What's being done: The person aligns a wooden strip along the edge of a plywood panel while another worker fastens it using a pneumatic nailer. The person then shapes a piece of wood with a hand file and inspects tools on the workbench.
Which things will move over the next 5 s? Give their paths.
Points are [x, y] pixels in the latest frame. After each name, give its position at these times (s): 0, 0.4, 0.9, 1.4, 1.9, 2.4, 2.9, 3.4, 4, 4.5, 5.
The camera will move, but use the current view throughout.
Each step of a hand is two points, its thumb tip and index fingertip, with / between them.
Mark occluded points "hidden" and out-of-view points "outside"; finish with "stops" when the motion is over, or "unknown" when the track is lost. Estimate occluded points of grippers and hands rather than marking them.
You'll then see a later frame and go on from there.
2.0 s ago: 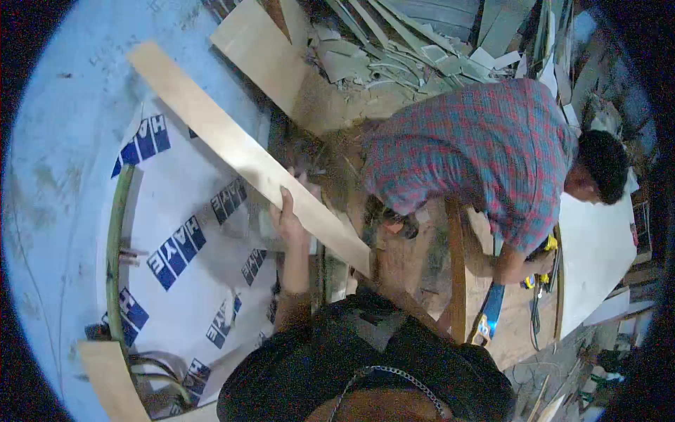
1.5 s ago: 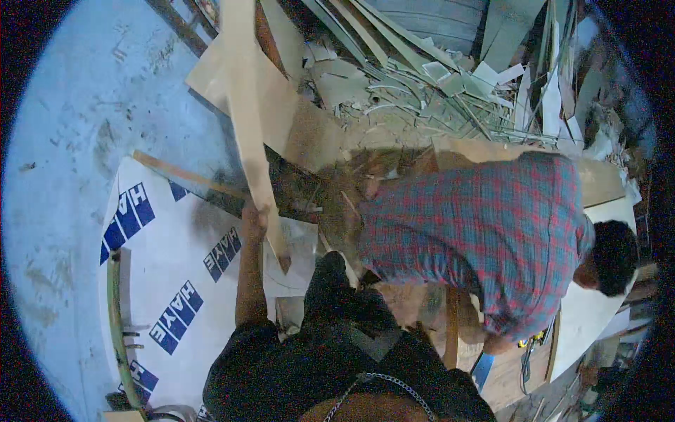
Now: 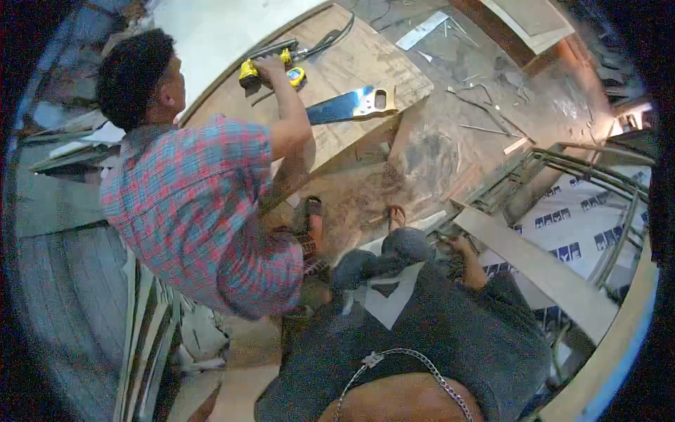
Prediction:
hand saw with yellow handle: [350, 105] [350, 105] [350, 105] [341, 106] [355, 94] [375, 93] [371, 105] [370, 102] [365, 99] stops
flat slotted metal blade: hidden hidden [322, 46] [322, 46] [322, 46] [320, 47] [347, 47] [379, 48] [371, 90] stops
left hand: [322, 293]/[318, 291] [368, 173]/[364, 168] [402, 107]/[388, 94] [390, 99]/[374, 90] [404, 94]/[390, 91] [424, 99]/[411, 98] [409, 110]/[404, 114] [408, 108]/[406, 110] [397, 99]/[405, 112] [349, 101]/[352, 113] [297, 122]/[273, 143]
right hand: [445, 233]/[448, 231] [466, 220]/[468, 220] [472, 191]/[474, 193] [462, 87]/[462, 88] [413, 50]/[410, 51] [329, 41]/[323, 30] [365, 48]/[362, 47] [397, 49]/[393, 47] [389, 76]/[383, 75] [390, 74]/[386, 72] [388, 69]/[389, 71]

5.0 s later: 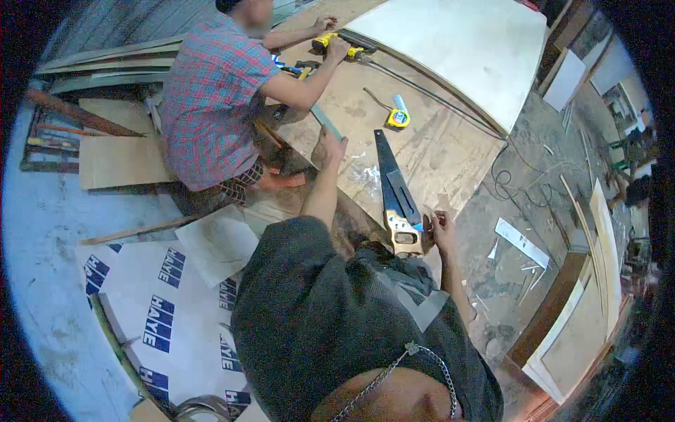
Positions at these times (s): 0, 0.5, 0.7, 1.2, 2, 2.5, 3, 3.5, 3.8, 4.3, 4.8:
narrow green strip: [327, 123] [325, 177] [323, 186] [319, 255] [290, 283] hidden hidden hidden hidden hidden hidden
left hand: [348, 137]/[323, 122] [335, 222]/[324, 210] [332, 227]/[330, 218] [332, 296]/[325, 294] [261, 275]/[261, 276] [123, 178]/[120, 175] [262, 265]/[261, 262] [286, 259]/[291, 249] [294, 298]/[291, 293] [252, 278]/[249, 274] [244, 305]/[249, 303]
right hand: [432, 211]/[433, 213] [436, 208]/[435, 210] [435, 207]/[434, 211] [433, 213]/[431, 215] [433, 208]/[434, 207] [448, 238]/[457, 235] [442, 249]/[443, 250] [440, 237]/[430, 236] [442, 241]/[434, 245] [357, 250]/[362, 252] [316, 217]/[320, 216]

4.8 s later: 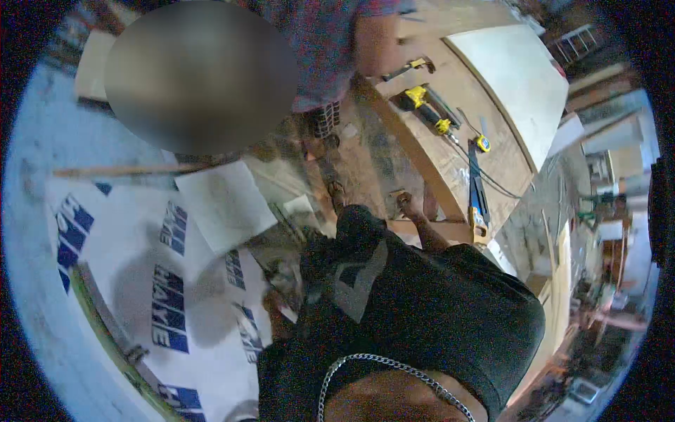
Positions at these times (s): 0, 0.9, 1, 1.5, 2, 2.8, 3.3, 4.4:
claw hammer with yellow and black handle: [405, 70] [409, 66] [408, 67] [425, 69] stops
black-handled pincers: [387, 49] [387, 49] [387, 49] [400, 61] [395, 71] [372, 38] [358, 39] [394, 75]
metal try square with dark handle: [393, 19] [393, 19] [393, 19] [393, 19] [393, 19] [393, 19] [389, 30] [400, 71]
left hand: [265, 282]/[270, 279] [269, 147]/[274, 146] [290, 116]/[296, 111] [405, 56]/[410, 50] [401, 60]/[403, 59] [380, 17]/[381, 21] [376, 13]/[379, 24] [402, 62]/[409, 56]
right hand: [396, 197]/[396, 197] [397, 65]/[399, 67] [395, 66]/[398, 67] [417, 67]/[416, 71] [421, 63]/[430, 67] [396, 34]/[400, 36] [398, 42]/[402, 42] [416, 110]/[427, 114]

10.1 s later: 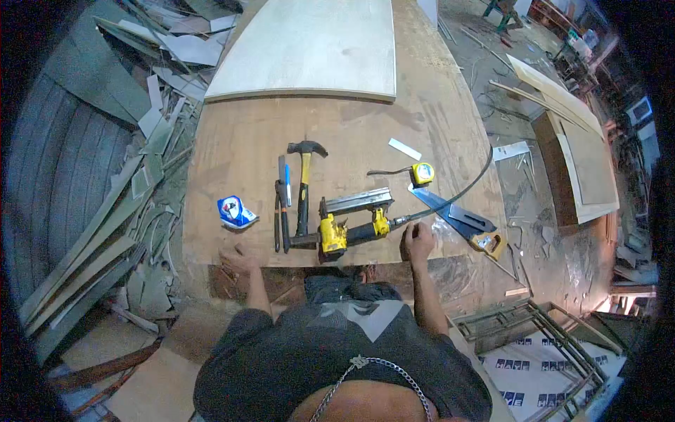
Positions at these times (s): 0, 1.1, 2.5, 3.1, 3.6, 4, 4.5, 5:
left hand: [235, 241]/[220, 244] [318, 85]/[321, 97] [320, 85]/[319, 98] [316, 83]/[319, 100] [320, 104]/[317, 108] [324, 181]/[321, 178] [356, 206]/[347, 198] [352, 204]/[343, 195]

